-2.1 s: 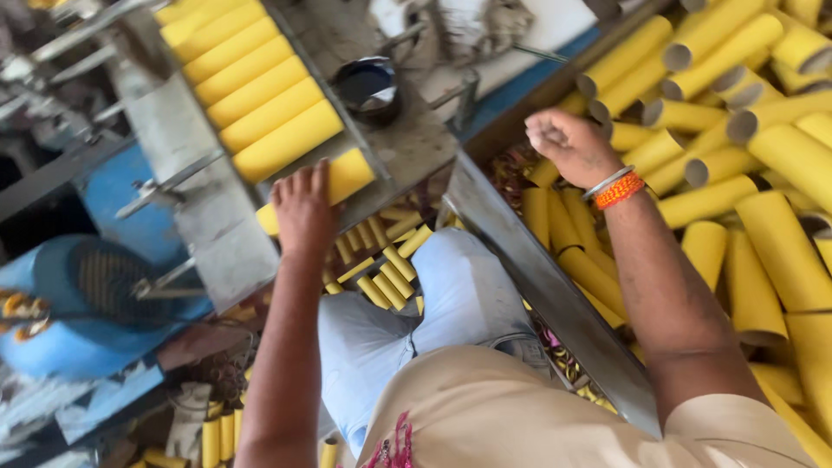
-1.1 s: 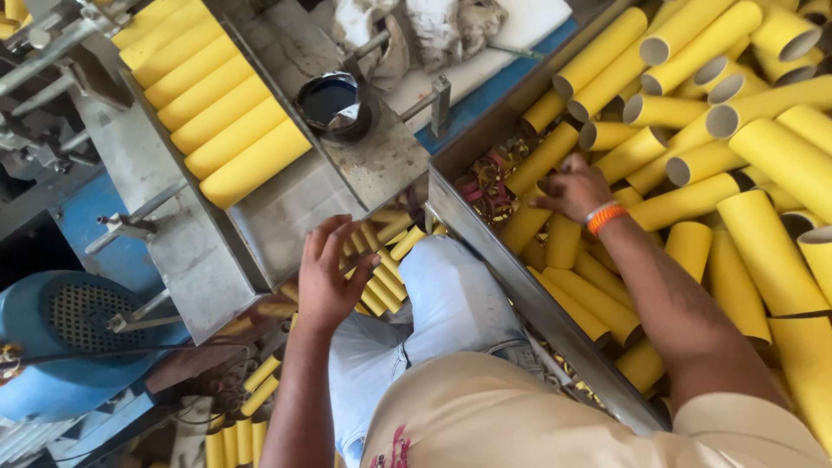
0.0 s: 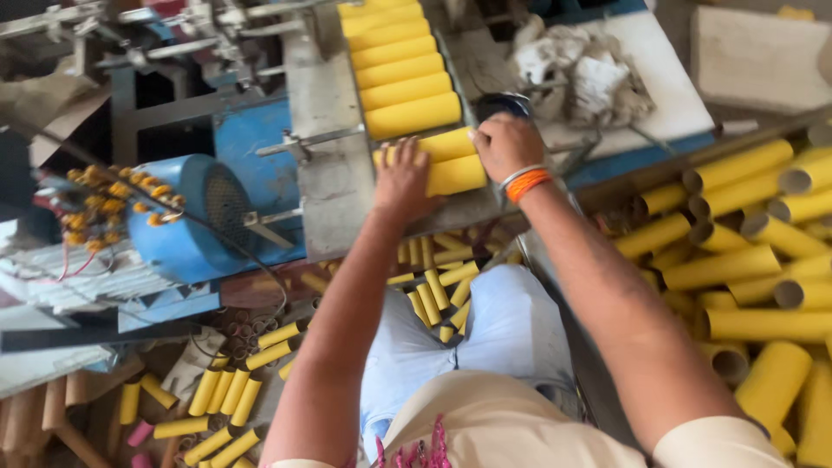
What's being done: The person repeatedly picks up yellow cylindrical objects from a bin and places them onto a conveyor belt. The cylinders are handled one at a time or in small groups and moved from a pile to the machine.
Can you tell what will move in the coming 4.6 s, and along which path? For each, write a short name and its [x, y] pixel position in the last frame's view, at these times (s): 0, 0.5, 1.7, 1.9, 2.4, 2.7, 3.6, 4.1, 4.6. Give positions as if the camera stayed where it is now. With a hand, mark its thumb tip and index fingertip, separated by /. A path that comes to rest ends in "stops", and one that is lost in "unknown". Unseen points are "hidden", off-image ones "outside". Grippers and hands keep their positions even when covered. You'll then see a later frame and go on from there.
pair of yellow cardboard tubes: [435, 162] [411, 129] [411, 129] [411, 129] [411, 129] [411, 129] hidden hidden hidden
pair of yellow cardboard tubes: hidden hidden [688, 180] [527, 165] [420, 178] [407, 147] stops
pair of yellow cardboard tubes: hidden hidden hidden hidden hidden hidden [632, 232] [674, 234] [506, 144]
left hand: [443, 201]/[426, 152] [566, 225]/[579, 199] [615, 246]/[597, 178] [532, 226]/[515, 157] [430, 218]/[420, 170] [568, 255]/[579, 225] [630, 252]/[616, 241] [623, 246]/[622, 218] [403, 171]/[354, 106]
right hand: [478, 131]/[483, 122] [650, 262]/[667, 247] [764, 181]/[761, 168] [602, 162]/[583, 136] [575, 183]/[574, 168] [643, 263]/[660, 244] [621, 228]/[658, 217] [716, 257]/[724, 242] [573, 133]/[571, 122]

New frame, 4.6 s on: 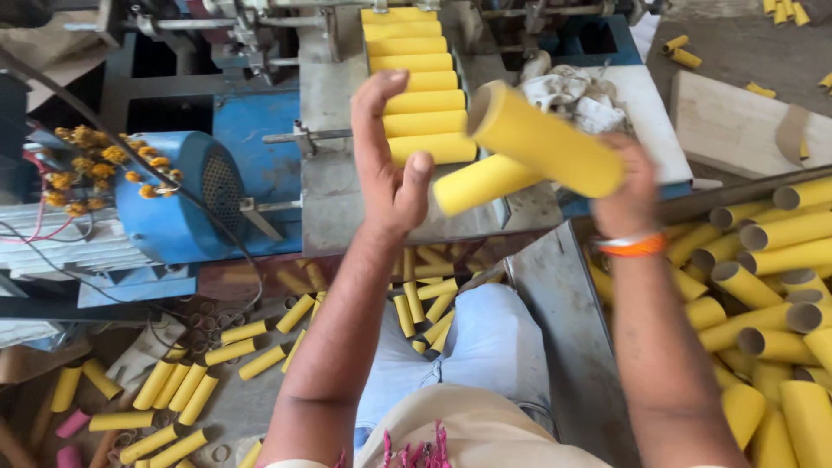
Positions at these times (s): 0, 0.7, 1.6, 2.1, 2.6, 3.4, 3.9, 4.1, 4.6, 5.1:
pair of yellow cardboard tubes: [526, 159] [436, 188] [426, 154] [426, 154] [426, 154] hidden hidden hidden hidden hidden
pair of yellow cardboard tubes: hidden hidden [655, 291] [640, 285] [640, 213] [422, 186] [415, 158] stops
pair of yellow cardboard tubes: hidden hidden hidden hidden hidden [609, 317] [609, 317] [609, 317] [606, 347] [583, 198]
left hand: [447, 159]/[407, 90] [437, 223]/[434, 184] [632, 335]/[637, 314] [626, 335]/[625, 320] [588, 286]/[580, 235] [478, 229]/[479, 181] [620, 302]/[621, 289] [621, 303]/[624, 291] [614, 308]/[620, 296] [540, 259]/[531, 205]
right hand: [594, 156]/[594, 146] [562, 194]/[560, 177] [660, 301]/[671, 287] [679, 290]/[703, 284] [714, 208]/[735, 182] [645, 269]/[653, 264] [626, 308]/[656, 302] [639, 307]/[672, 304] [615, 339]/[622, 343] [640, 197]/[668, 167]

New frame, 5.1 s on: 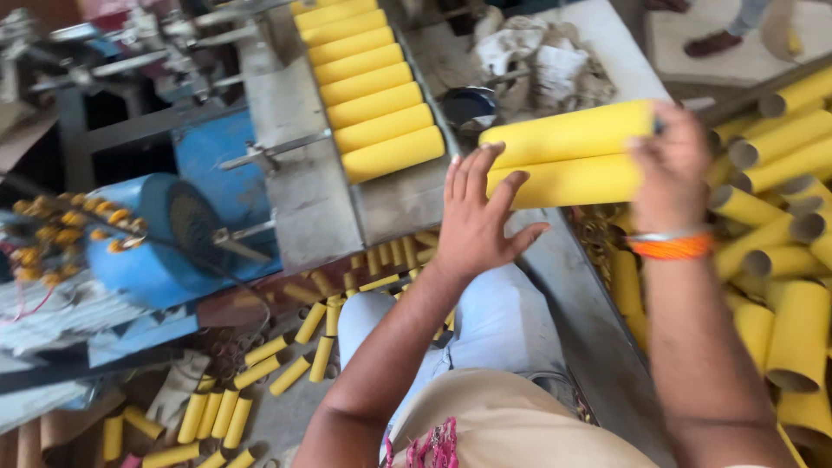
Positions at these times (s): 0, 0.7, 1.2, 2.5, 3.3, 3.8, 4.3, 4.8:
pair of yellow cardboard tubes: [568, 157] [411, 176] [405, 158] [405, 158] [405, 158] hidden hidden hidden
pair of yellow cardboard tubes: hidden hidden hidden [758, 237] [416, 180] [407, 165] stops
left hand: [536, 227]/[517, 175] [443, 214]/[429, 172] [663, 295]/[663, 265] [647, 291]/[647, 267] [442, 215]/[420, 170] [529, 236]/[528, 196] [642, 287]/[631, 266] [638, 287]/[630, 267]
right hand: [628, 144]/[651, 108] [627, 240]/[653, 218] [698, 251]/[708, 225] [759, 250]/[749, 241] [477, 163]/[462, 151] [620, 274]/[626, 255] [680, 251]/[731, 219] [691, 228]/[731, 210]

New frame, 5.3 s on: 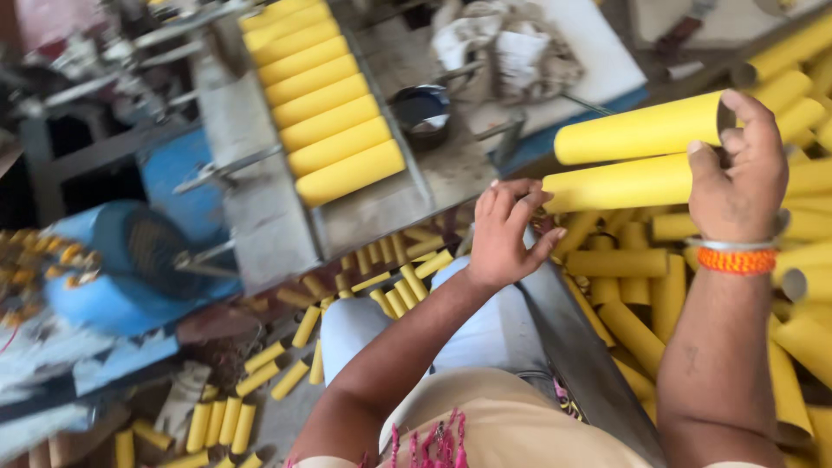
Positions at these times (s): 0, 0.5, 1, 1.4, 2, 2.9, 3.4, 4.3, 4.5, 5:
pair of yellow cardboard tubes: [630, 155] [395, 176] [366, 191] [342, 175] [342, 175] [342, 175] [342, 175] hidden hidden hidden
pair of yellow cardboard tubes: hidden hidden hidden hidden [684, 250] [576, 184] [401, 193] [350, 184] stops
left hand: [559, 237]/[546, 198] [404, 217]/[394, 182] [363, 221]/[364, 193] [517, 259]/[523, 227] [589, 292]/[574, 269] [522, 267]/[501, 216] [410, 238]/[397, 206] [547, 269]/[554, 245] [585, 269]/[579, 252] [593, 272]/[574, 255]
right hand: [693, 148]/[724, 109] [436, 146]/[441, 116] [450, 168]/[454, 147] [596, 261]/[609, 241] [725, 252]/[750, 239] [645, 175]/[666, 149] [440, 162]/[441, 139] [620, 252]/[628, 238] [610, 258]/[629, 226] [596, 225]/[595, 215]

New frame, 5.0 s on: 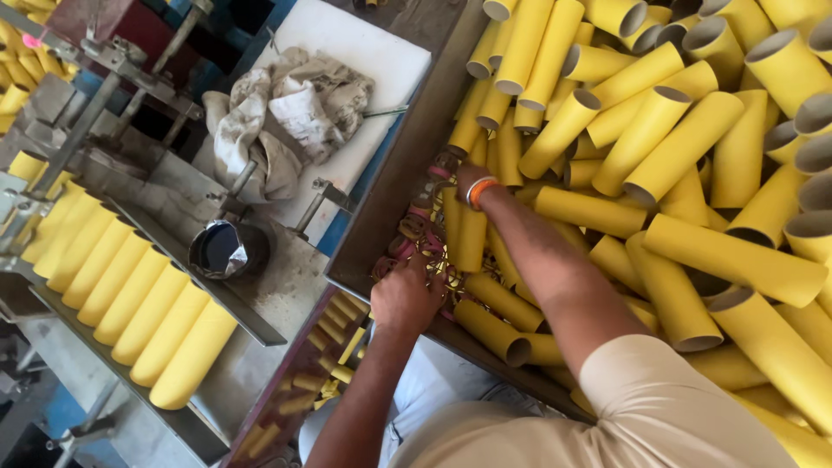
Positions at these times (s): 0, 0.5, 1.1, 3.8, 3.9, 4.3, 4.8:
pair of yellow cardboard tubes: [463, 221] [425, 291] outside outside outside outside hidden
pair of yellow cardboard tubes: hidden hidden hidden [441, 238] [397, 222] [181, 356] [183, 379]
left hand: [444, 275]/[421, 270] [419, 294]/[403, 274] [252, 400]/[201, 394] outside outside [238, 393]/[181, 388] [225, 389]/[190, 374]
right hand: [461, 188]/[455, 179] [443, 218]/[428, 210] [239, 295]/[216, 273] [469, 197]/[449, 180] [442, 178]/[435, 173] [219, 266]/[194, 244] [270, 280]/[269, 268]

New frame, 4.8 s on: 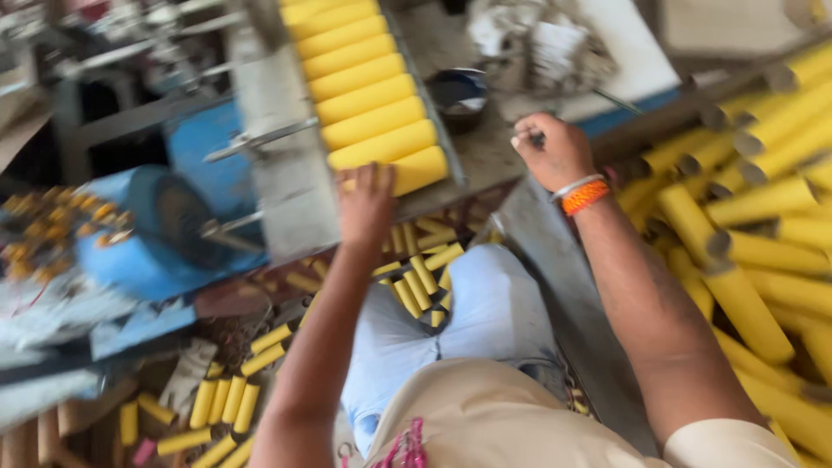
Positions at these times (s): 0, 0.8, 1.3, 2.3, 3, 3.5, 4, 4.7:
pair of yellow cardboard tubes: [387, 160] [371, 142] [371, 142] [371, 142] hidden hidden hidden hidden
pair of yellow cardboard tubes: hidden [716, 221] [724, 212] [411, 155] [382, 157] stops
pair of yellow cardboard tubes: hidden hidden hidden hidden hidden hidden [632, 285] [526, 167]
left hand: [392, 196]/[389, 161] [614, 272]/[610, 243] [633, 261]/[632, 217] [407, 190]/[411, 153] [536, 218]/[550, 188] [632, 259]/[625, 237] [625, 267]/[628, 242] [509, 236]/[486, 185]
right hand: [516, 140]/[521, 130] [692, 277]/[698, 268] [720, 239]/[711, 221] [450, 123]/[453, 101] [686, 234]/[697, 227] [626, 287]/[619, 271] [611, 309]/[617, 300] [598, 148]/[579, 142]

